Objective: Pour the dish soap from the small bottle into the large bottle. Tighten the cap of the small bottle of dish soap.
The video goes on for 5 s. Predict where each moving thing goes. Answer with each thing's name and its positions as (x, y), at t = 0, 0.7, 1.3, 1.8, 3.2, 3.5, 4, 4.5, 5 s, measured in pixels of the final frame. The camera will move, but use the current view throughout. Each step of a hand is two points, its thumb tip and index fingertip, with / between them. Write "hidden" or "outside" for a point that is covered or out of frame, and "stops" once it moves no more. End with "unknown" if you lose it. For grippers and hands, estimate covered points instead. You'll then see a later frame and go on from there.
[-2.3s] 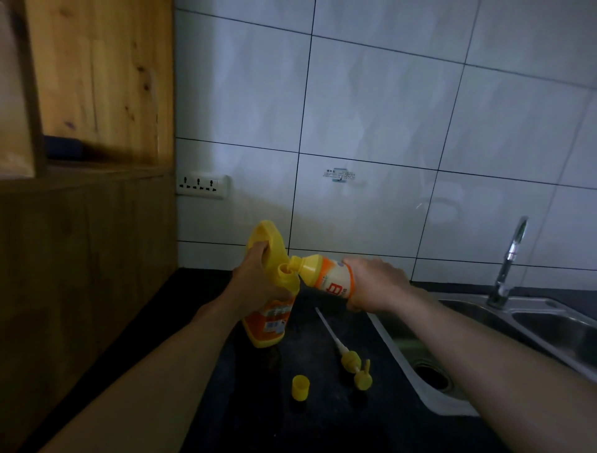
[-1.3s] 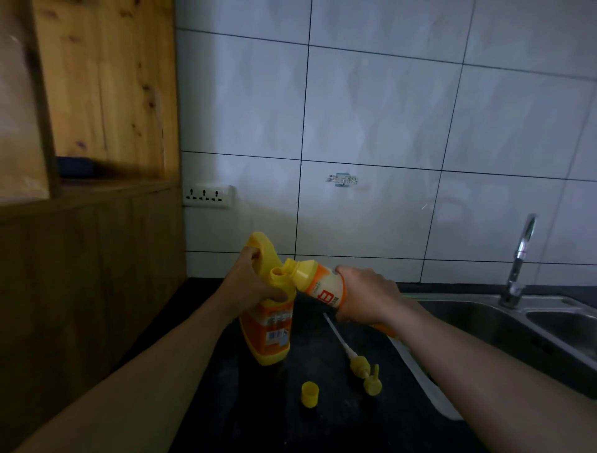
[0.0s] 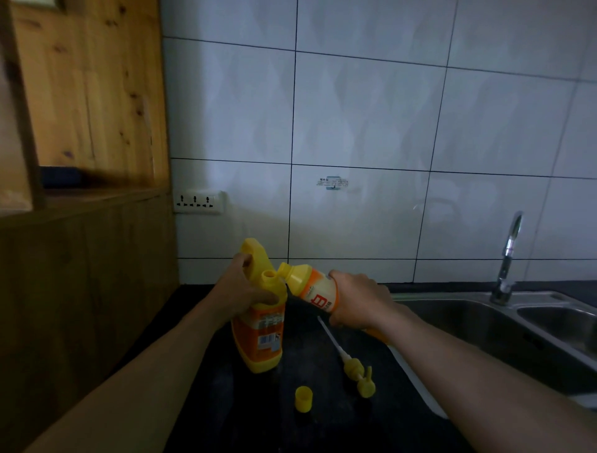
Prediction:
large yellow dish soap jug: (258, 310) (257, 311) (238, 301) stops
small slim dish soap bottle: (340, 301) (338, 301) (298, 295) (274, 331) (271, 344) stops
small yellow bottle cap: (303, 399) (303, 399) (303, 399) (303, 399) (277, 268) (273, 266) stops
left hand: (277, 299)/(249, 253) (271, 296)/(241, 256) (306, 264)/(307, 270) (293, 309)/(283, 295) (295, 342)/(286, 315) stops
right hand: (326, 322)/(323, 285) (315, 317)/(321, 282) (274, 292)/(280, 279) (303, 379)/(291, 358) (289, 274)/(266, 268) (279, 268)/(251, 266) (261, 276)/(259, 270) (250, 273)/(277, 266) (286, 273)/(261, 267)

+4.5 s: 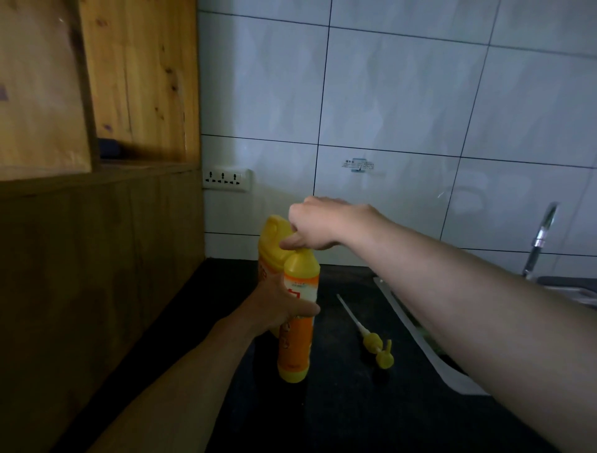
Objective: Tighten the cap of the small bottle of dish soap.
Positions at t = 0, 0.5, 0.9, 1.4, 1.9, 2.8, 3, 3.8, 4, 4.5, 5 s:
right hand: (282, 242)/(309, 236) (317, 244)/(292, 237) (290, 237)/(309, 239) (280, 244)/(309, 243) (299, 254)/(294, 240) (310, 244)/(293, 234) (299, 247)/(295, 236) (271, 230)/(313, 239) (286, 247)/(303, 247) (293, 234)/(295, 231) (298, 233)/(294, 231)

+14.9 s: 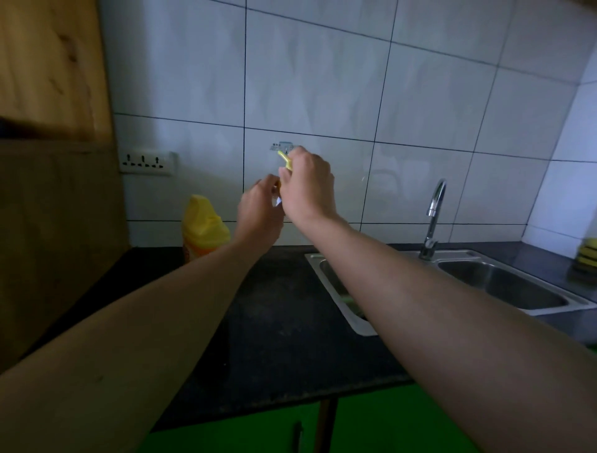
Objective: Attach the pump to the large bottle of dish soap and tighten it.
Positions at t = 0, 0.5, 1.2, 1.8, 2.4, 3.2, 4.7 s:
large yellow dish soap jug: (205, 245) (205, 245) (205, 257) stops
yellow pump with white tube: (285, 177) (256, 124) (217, 96) (217, 99) (210, 164) (207, 214) (204, 210)
left hand: (279, 200)/(281, 185) (254, 145)/(256, 120) (224, 235)/(187, 206) (235, 234)/(207, 196) (231, 235)/(206, 197) stops
right hand: (285, 163)/(290, 159) (243, 123)/(257, 124) (214, 86)/(222, 101) (219, 86)/(231, 103) (206, 158)/(214, 169) (195, 211)/(221, 208) (197, 215)/(212, 214)

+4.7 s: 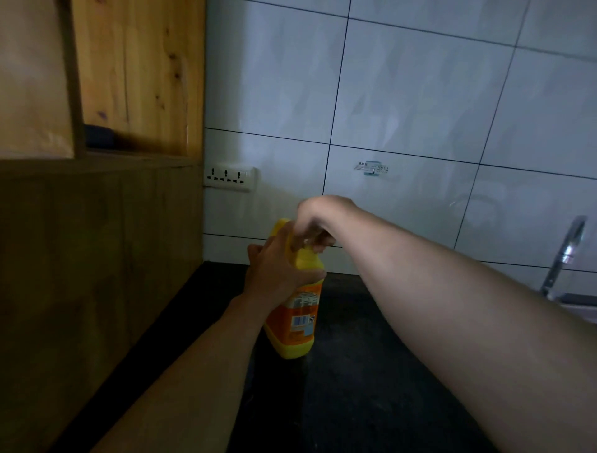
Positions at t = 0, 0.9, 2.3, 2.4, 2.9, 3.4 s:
large yellow dish soap jug: (294, 294) (297, 295) (293, 298) (294, 297) (312, 301) (316, 301)
yellow pump with white tube: (304, 242) (309, 244) (298, 240) (299, 240) (291, 244) (291, 243)
left hand: (322, 270)/(299, 224) (327, 270)/(302, 229) (326, 273)/(288, 247) (325, 267)/(290, 251) (310, 279)/(303, 258) (287, 263)/(279, 279)
right hand: (289, 243)/(307, 245) (307, 237)/(314, 239) (331, 226)/(335, 230) (331, 234)/(329, 230) (327, 246)/(317, 226) (349, 254)/(354, 224)

